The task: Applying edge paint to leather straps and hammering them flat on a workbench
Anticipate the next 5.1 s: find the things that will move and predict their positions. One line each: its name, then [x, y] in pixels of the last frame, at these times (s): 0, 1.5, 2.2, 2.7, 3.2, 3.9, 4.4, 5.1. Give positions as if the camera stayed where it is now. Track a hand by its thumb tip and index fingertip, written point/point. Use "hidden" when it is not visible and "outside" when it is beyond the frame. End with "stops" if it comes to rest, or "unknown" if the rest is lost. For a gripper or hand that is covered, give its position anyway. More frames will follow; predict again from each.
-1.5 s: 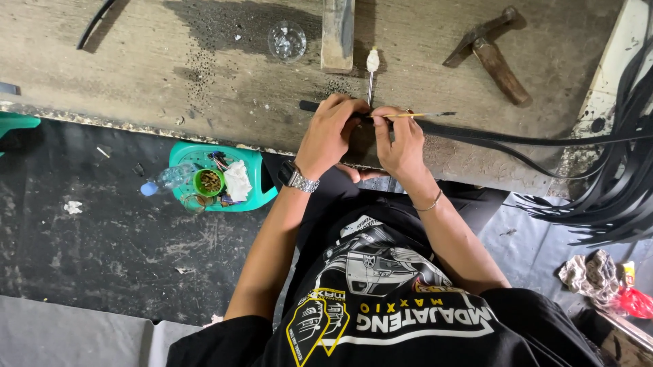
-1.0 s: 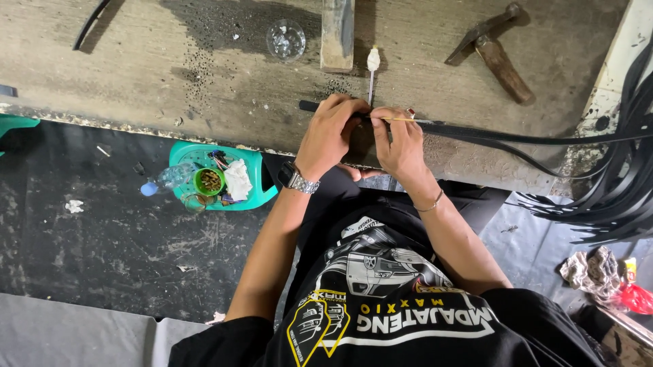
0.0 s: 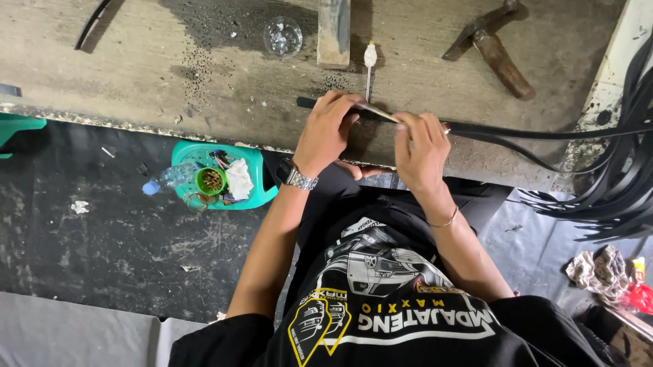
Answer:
thin yellow paintbrush: [388, 116] [387, 115] [430, 132] [422, 113] [415, 113] [448, 121] [445, 118] [432, 121]
left hand: [354, 114]/[361, 106] [368, 115]/[369, 111] [370, 115]/[371, 112] [370, 114]/[371, 112] [370, 114]/[372, 111] [371, 114]/[373, 111] [383, 120]/[387, 113] [384, 120]/[386, 115]
right hand: [403, 122]/[395, 116] [389, 120]/[394, 114] [426, 116]/[406, 112] [392, 112]/[383, 117] [386, 110]/[380, 116] [419, 114]/[403, 121] [414, 113]/[399, 122] [406, 116]/[396, 121]

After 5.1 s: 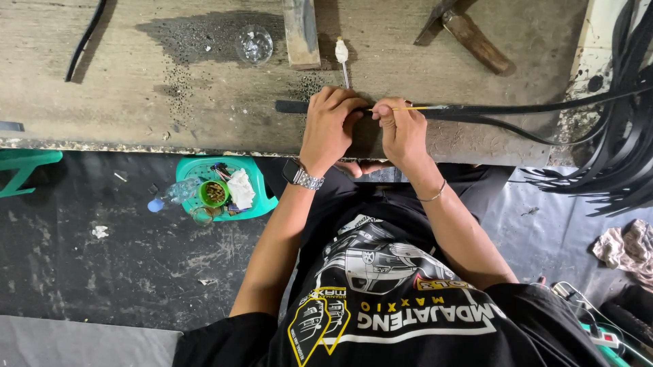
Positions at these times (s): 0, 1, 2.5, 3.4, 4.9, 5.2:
thin yellow paintbrush: [410, 108] [440, 108] [432, 92] [405, 41] [402, 29] [451, 66]
long black leather strap: [464, 109] [469, 109] [467, 108] [486, 113] [484, 110] [480, 110]
long black leather strap: [474, 119] [479, 118] [478, 117] [489, 120] [495, 119] [487, 119]
left hand: [364, 113]/[365, 108] [365, 111]/[368, 105] [379, 112]/[379, 107] [380, 108]/[380, 105] [390, 110]/[393, 105] [389, 110]/[391, 104]
right hand: [383, 106]/[376, 112] [406, 105]/[394, 113] [394, 98]/[390, 106] [418, 115]/[415, 115] [411, 67]/[408, 59] [412, 91]/[411, 91]

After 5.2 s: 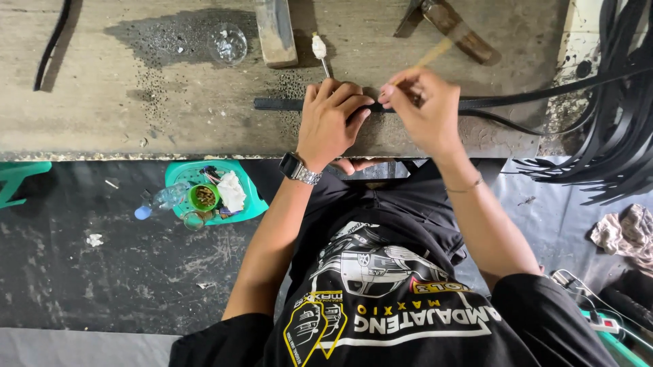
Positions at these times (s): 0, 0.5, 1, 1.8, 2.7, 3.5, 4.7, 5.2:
thin yellow paintbrush: [426, 59] [421, 86] [398, 101] [426, 96] [449, 148] [465, 147] [472, 139] [468, 105]
long black leather strap: [461, 104] [454, 105] [450, 105] [461, 103] [480, 102] [487, 103] [483, 108] [472, 107]
long black leather strap: [469, 112] [466, 112] [464, 113] [470, 112] [485, 112] [491, 114] [486, 117] [476, 114]
left hand: [369, 108]/[371, 101] [371, 110]/[369, 106] [370, 110]/[370, 107] [374, 106]/[373, 104] [372, 105]/[374, 102] [397, 111]/[396, 103] stops
right hand: [391, 87]/[389, 86] [385, 102]/[382, 100] [375, 107]/[372, 107] [396, 106]/[391, 107] [422, 111]/[413, 116] [421, 111]/[418, 113] [434, 105]/[423, 102] [410, 104]/[405, 109]

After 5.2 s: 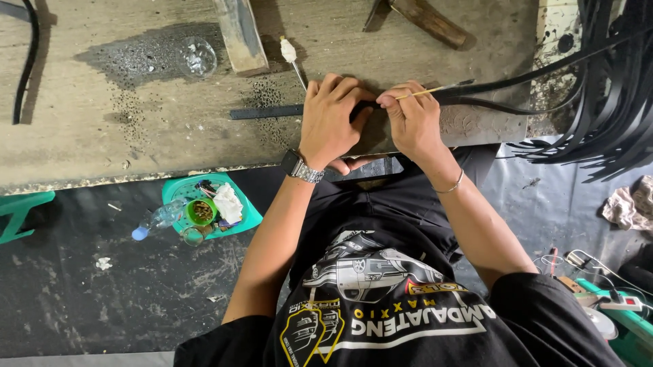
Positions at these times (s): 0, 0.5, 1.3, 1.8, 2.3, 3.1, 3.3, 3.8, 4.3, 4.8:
thin yellow paintbrush: [425, 92] [437, 87] [427, 112] [427, 112] [427, 112] [427, 112] [427, 112] [419, 121] [491, 88] [460, 102]
long black leather strap: [449, 93] [450, 91] [461, 98] [463, 99] [465, 98] [464, 97] [460, 97] [463, 98] [457, 98] [455, 97]
long black leather strap: [454, 100] [455, 100] [469, 105] [471, 107] [471, 105] [470, 104] [468, 104] [470, 107] [467, 105] [465, 104]
left hand: [372, 109]/[372, 102] [375, 108]/[373, 101] [373, 106]/[370, 101] [372, 106]/[370, 102] [372, 105]/[373, 100] [381, 106]/[382, 98] [382, 106]/[380, 101] [383, 106]/[385, 102] stops
right hand: [385, 97]/[381, 102] [402, 87]/[390, 96] [414, 107]/[413, 87] [417, 104]/[412, 102] [411, 102]/[411, 98] [407, 103]/[413, 94] [422, 96]/[422, 82] [421, 70]/[414, 77] [437, 83]/[429, 84] [406, 101]/[402, 100]

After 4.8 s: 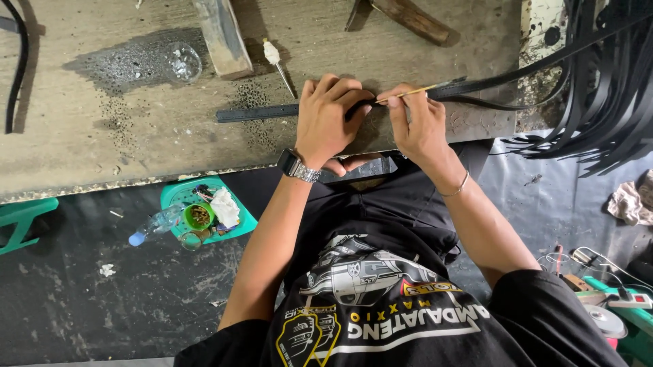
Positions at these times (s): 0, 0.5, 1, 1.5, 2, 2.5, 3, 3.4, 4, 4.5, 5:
thin yellow paintbrush: [420, 90] [406, 90] [501, 71] [417, 122] [424, 130] [436, 119] [449, 123] [476, 97] [467, 95] [449, 87] [501, 79]
long black leather strap: [441, 92] [440, 93] [437, 94] [452, 91] [453, 93] [460, 91] [457, 89] [457, 88] [455, 90] stops
long black leather strap: [451, 98] [450, 98] [448, 99] [460, 99] [462, 99] [467, 99] [465, 98] [465, 96] [465, 97] [461, 94] [458, 96]
left hand: [369, 108]/[370, 101] [370, 106]/[370, 100] [370, 102]/[372, 97] [370, 103]/[371, 98] [370, 101]/[372, 98] [376, 104]/[375, 97] [389, 101]/[383, 96] stops
right hand: [391, 97]/[388, 96] [388, 100]/[384, 100] [463, 69]/[451, 70] [414, 101]/[409, 101] [415, 106]/[409, 106] [417, 109]/[409, 105] [424, 104]/[417, 98] [431, 89]/[426, 88] [411, 94]/[402, 102] [397, 97]/[398, 105] [438, 90]/[422, 101]

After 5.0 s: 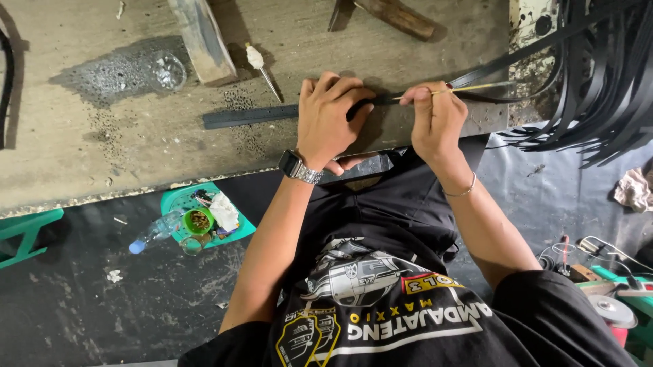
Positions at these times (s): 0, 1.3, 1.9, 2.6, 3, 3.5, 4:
thin yellow paintbrush: [461, 90] [446, 103] [416, 98] [478, 115] [410, 83] [255, 30] [261, 29]
long black leather strap: [437, 89] [451, 87] [451, 85] [438, 72] [436, 54] [411, 58] [411, 58]
long black leather strap: [443, 96] [462, 93] [459, 93] [445, 100] [450, 104] [406, 108] [415, 101]
left hand: [374, 103]/[371, 98] [390, 102]/[388, 95] [390, 105]/[387, 97] [381, 87]/[384, 75] [355, 79]/[352, 69] [307, 121]/[308, 114] [337, 120]/[338, 119]
right hand: [422, 90]/[408, 101] [415, 95]/[406, 104] [393, 94]/[398, 101] [451, 112]/[427, 117] [389, 103]/[392, 130] [253, 66]/[272, 87] [361, 125]/[353, 146]

